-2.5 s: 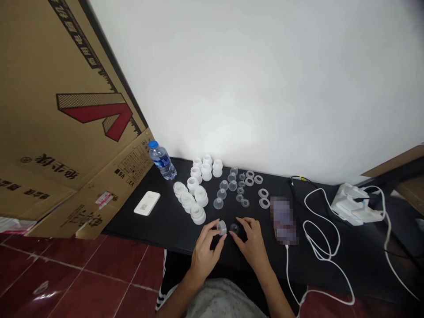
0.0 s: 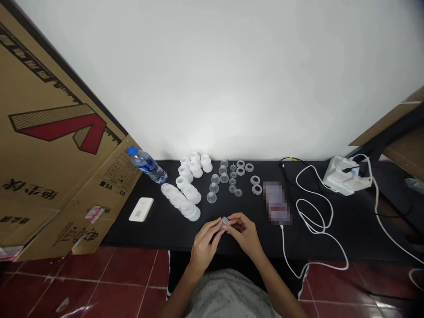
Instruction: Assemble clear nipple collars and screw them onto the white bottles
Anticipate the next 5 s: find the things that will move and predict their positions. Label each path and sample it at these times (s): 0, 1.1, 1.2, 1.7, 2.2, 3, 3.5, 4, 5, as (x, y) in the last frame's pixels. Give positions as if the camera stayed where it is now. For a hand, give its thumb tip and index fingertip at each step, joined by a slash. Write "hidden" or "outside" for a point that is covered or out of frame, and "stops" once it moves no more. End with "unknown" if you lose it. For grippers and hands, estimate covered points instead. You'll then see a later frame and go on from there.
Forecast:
translucent collar ring: (225, 223) hidden hidden (214, 231) (215, 226) (219, 210) (216, 211) (220, 212) (223, 215)
clear silicone nipple: (225, 222) (219, 231) (218, 234) (216, 224) (214, 225) (214, 210) (211, 210) (215, 210) (217, 213)
white baby bottle: (207, 163) (207, 163) (207, 163) (206, 164) (242, 208) (235, 214) (232, 215) (237, 217) (239, 219)
left hand: (219, 232)/(224, 224) (213, 232)/(219, 231) (210, 234)/(216, 237) (216, 233)/(215, 222) (217, 231)/(215, 220) (214, 211)/(211, 212) (215, 212)/(213, 209) (218, 214)/(217, 209) (221, 217)/(218, 210)
right hand: (225, 227)/(227, 221) (220, 212)/(218, 213) (217, 197)/(216, 196) (201, 162)/(204, 154) (238, 212)/(247, 199) (234, 219)/(241, 208) (237, 220)/(239, 209) (234, 220)/(237, 215) (235, 221)/(238, 216)

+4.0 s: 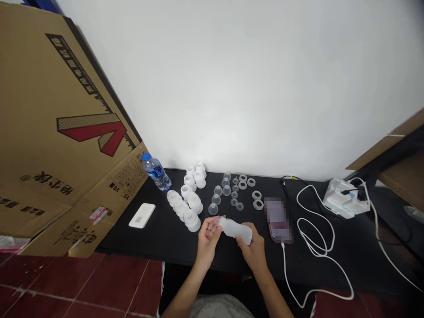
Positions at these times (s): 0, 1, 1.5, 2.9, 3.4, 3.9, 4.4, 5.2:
translucent collar ring: (222, 223) (225, 227) (223, 228) (221, 231) (220, 233) (229, 213) (240, 217) (224, 211)
clear silicone nipple: (217, 222) (219, 224) (218, 227) (215, 229) (214, 232) (229, 207) (245, 214) (226, 205)
white baby bottle: (238, 231) (240, 234) (240, 235) (238, 238) (234, 238) (231, 230) (231, 232) (220, 227)
left hand: (220, 225)/(219, 221) (223, 229)/(220, 222) (225, 229)/(227, 222) (224, 229)/(224, 240) (226, 226)/(223, 246) (234, 235)/(231, 227) (232, 236)/(234, 227) (214, 231)/(215, 223)
right hand: (235, 234)/(239, 229) (236, 234)/(239, 230) (236, 236)/(239, 231) (234, 243)/(238, 232) (241, 229)/(237, 235) (238, 230)/(232, 232) (240, 220)/(236, 214) (225, 224)/(216, 211)

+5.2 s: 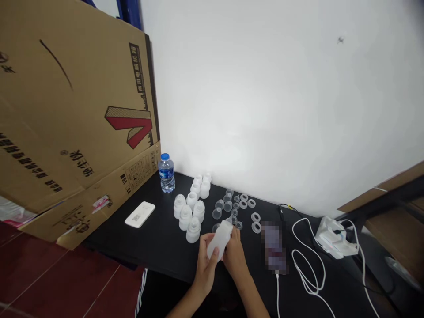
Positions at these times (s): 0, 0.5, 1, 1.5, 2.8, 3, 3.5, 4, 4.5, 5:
translucent collar ring: (227, 226) (245, 243) (244, 241) (246, 240) (245, 240) (244, 240) (252, 241) (217, 226) (209, 222) (209, 222)
clear silicone nipple: (230, 221) (248, 241) (246, 238) (249, 237) (246, 235) (245, 234) (255, 239) hidden hidden hidden
white baby bottle: (219, 242) (229, 249) (228, 250) (230, 249) (234, 255) (233, 255) (239, 248) (217, 228) (207, 226) (207, 226)
clear dome cap: (216, 228) (256, 240) (251, 237) (253, 237) (250, 237) (250, 236) (258, 240) (217, 225) (209, 219) (209, 219)
translucent collar ring: (256, 227) (256, 227) (256, 227) (256, 227) (256, 227) (256, 227) (256, 227) (256, 227) (255, 226) (236, 244)
left hand: (216, 245)/(215, 237) (229, 248)/(227, 241) (233, 255)/(227, 244) (235, 254)/(228, 244) (232, 247)/(228, 257) (232, 246)/(229, 258) (236, 254)/(238, 240) (233, 288)/(231, 300) (231, 284)/(227, 296) (224, 261)/(221, 277)
right hand: (223, 241)/(217, 225) (262, 241)/(260, 239) (253, 241)/(251, 234) (244, 249)/(252, 233) (234, 252)/(247, 227) (234, 250)/(246, 227) (241, 250)/(240, 236) (213, 233)/(216, 219) (246, 225)/(251, 216) (240, 241)/(237, 233)

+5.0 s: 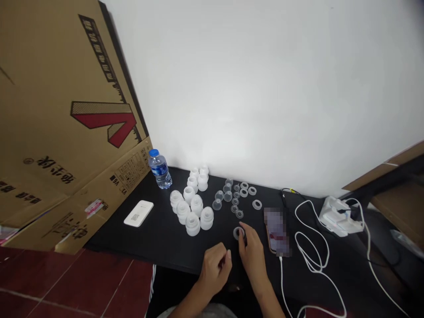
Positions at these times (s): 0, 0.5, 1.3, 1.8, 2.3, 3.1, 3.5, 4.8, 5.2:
translucent collar ring: (238, 233) (229, 245) (228, 237) (231, 239) (233, 239) (228, 242) (231, 240) (225, 253) (226, 250)
clear silicone nipple: (239, 214) (241, 214) (235, 238) (234, 240) (236, 240) (229, 242) (233, 239) hidden hidden
left hand: (226, 252)/(224, 268) (233, 251)/(236, 239) (233, 243)/(225, 228) (235, 245)/(228, 229) (236, 243)/(232, 229) (230, 246)/(231, 233) (233, 246)/(233, 232) (230, 245)/(230, 251) (228, 243)/(229, 252)
right hand: (241, 231)/(239, 223) (241, 214)/(240, 212) (236, 247)/(237, 227) (238, 250)/(236, 230) (243, 253)/(244, 221) (236, 245)/(236, 236) (239, 236)/(236, 238) (224, 204)/(218, 192) (206, 185)/(206, 182)

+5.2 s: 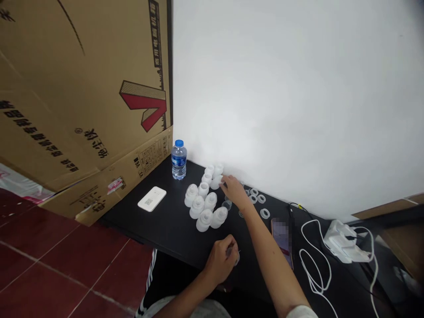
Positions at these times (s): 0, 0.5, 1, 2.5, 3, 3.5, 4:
translucent collar ring: (230, 252) (235, 247) (239, 242) stops
white baby bottle: (217, 181) (258, 233) (248, 242) (250, 253) stops
left hand: (236, 245)/(236, 255) (233, 239)/(236, 238) (238, 241)/(234, 235) (242, 247)/(235, 240) (241, 245)/(233, 240) (239, 244)/(232, 233) (245, 248)/(239, 237)
right hand: (220, 184)/(220, 182) (266, 230)/(268, 234) (243, 247)/(256, 233) (263, 249)/(254, 246) (270, 244)/(254, 244) (262, 245)/(256, 245) (264, 250)/(257, 248)

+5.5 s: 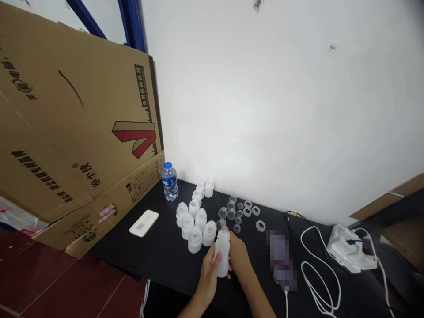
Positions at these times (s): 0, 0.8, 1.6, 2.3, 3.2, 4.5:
translucent collar ring: (224, 234) (235, 239) (240, 240) (238, 242) (241, 245) (248, 241)
clear silicone nipple: (223, 227) (238, 233) (244, 235) (243, 237) (245, 239) (253, 236)
white baby bottle: (222, 255) (226, 255) (230, 255) (229, 257) (231, 259) (238, 254)
clear dome cap: (221, 224) (252, 239) (246, 236) (244, 238) (248, 240) (254, 237)
left hand: (221, 251)/(228, 243) (229, 252)/(225, 245) (234, 254)/(229, 246) (233, 257)/(228, 249) (234, 261)/(230, 251) (235, 265)/(233, 248)
right hand: (224, 241)/(218, 228) (254, 238)/(254, 235) (234, 253)/(248, 232) (233, 256)/(243, 233) (246, 245)/(244, 236) (256, 239)/(244, 239)

